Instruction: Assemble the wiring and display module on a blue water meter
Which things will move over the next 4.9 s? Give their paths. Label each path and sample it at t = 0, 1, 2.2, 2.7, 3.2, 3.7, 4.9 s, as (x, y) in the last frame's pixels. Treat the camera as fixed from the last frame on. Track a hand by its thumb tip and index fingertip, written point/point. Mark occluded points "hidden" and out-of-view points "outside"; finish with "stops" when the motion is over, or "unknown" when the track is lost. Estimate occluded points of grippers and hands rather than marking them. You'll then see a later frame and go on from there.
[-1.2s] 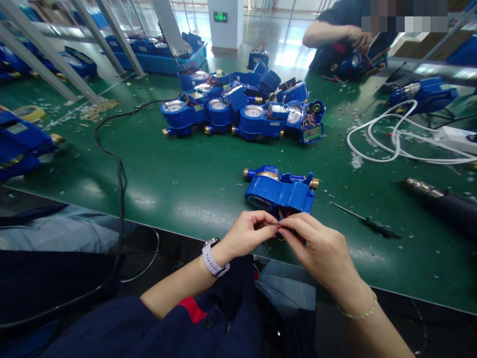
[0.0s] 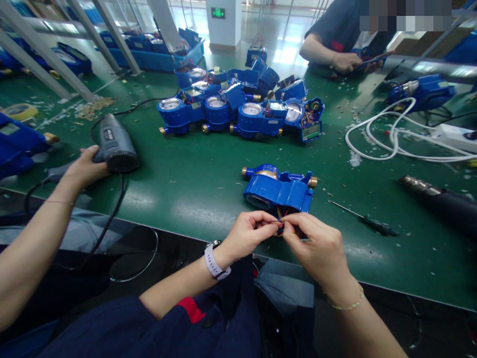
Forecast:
wired LCD display module: (282, 229) (283, 228) (283, 229) (285, 227) (287, 227) (298, 227) (308, 233)
left hand: (282, 227)/(282, 227) (280, 226)/(284, 226) (282, 226)/(285, 224) (281, 222)/(280, 223) (272, 220)/(279, 230) (269, 220)/(278, 225) (305, 225)/(304, 193)
right hand: (289, 221)/(282, 225) (290, 220)/(285, 226) (287, 220)/(282, 225) (290, 227)/(289, 234) (287, 228)/(281, 220) (308, 237)/(311, 221) (321, 233)/(314, 240)

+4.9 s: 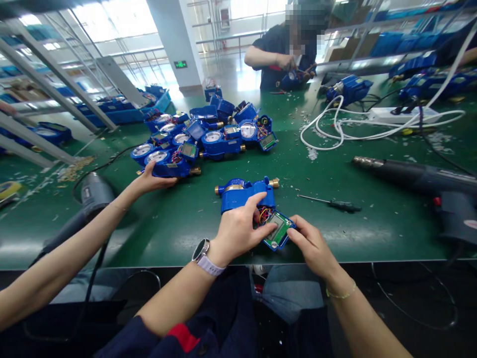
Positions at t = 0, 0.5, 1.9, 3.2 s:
blue water meter: (246, 195) (250, 182) stops
wired LCD display module: (277, 230) (282, 208) (278, 212) (275, 214)
left hand: (273, 223)/(265, 195) (272, 186)/(273, 186) (273, 201)/(278, 187) (273, 198)/(274, 203)
right hand: (287, 227)/(286, 235) (293, 210)/(288, 216) (290, 213)/(284, 218) (282, 217)/(277, 216)

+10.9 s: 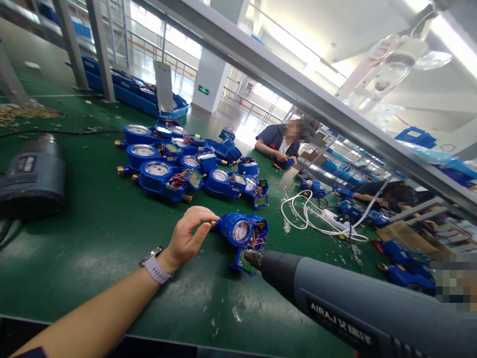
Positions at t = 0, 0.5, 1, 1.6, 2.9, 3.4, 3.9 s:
wired LCD display module: (247, 262) (247, 262) (247, 262) (243, 261) (247, 298) (240, 297) (238, 296)
gray heat gun with metal nozzle: hidden hidden hidden (373, 308) (368, 296) stops
dark-handled screwdriver: hidden hidden (300, 284) (300, 284) (267, 293) (268, 295) outside
left hand: (209, 223)/(218, 221) (208, 225)/(217, 223) (226, 255)/(227, 253) (236, 263)/(237, 253) (237, 329)/(251, 283) (228, 337)/(254, 280) (225, 341)/(250, 283)

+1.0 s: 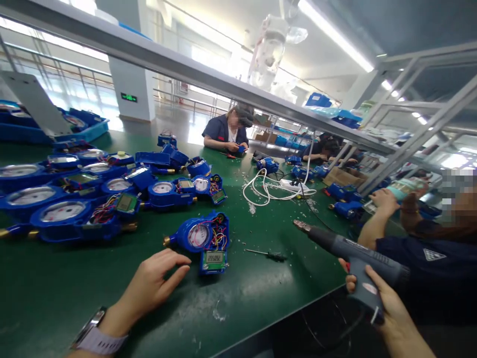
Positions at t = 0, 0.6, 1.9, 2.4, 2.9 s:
wired LCD display module: (214, 261) (214, 261) (223, 293) (215, 296) (214, 296)
gray heat gun with metal nozzle: hidden (325, 243) (306, 241) stops
dark-handled screwdriver: (268, 255) (268, 255) (240, 280) (242, 281) (258, 342)
left hand: (187, 267)/(189, 265) (206, 268)/(207, 257) (219, 330)/(225, 279) (211, 343)/(226, 275) (209, 350)/(224, 280)

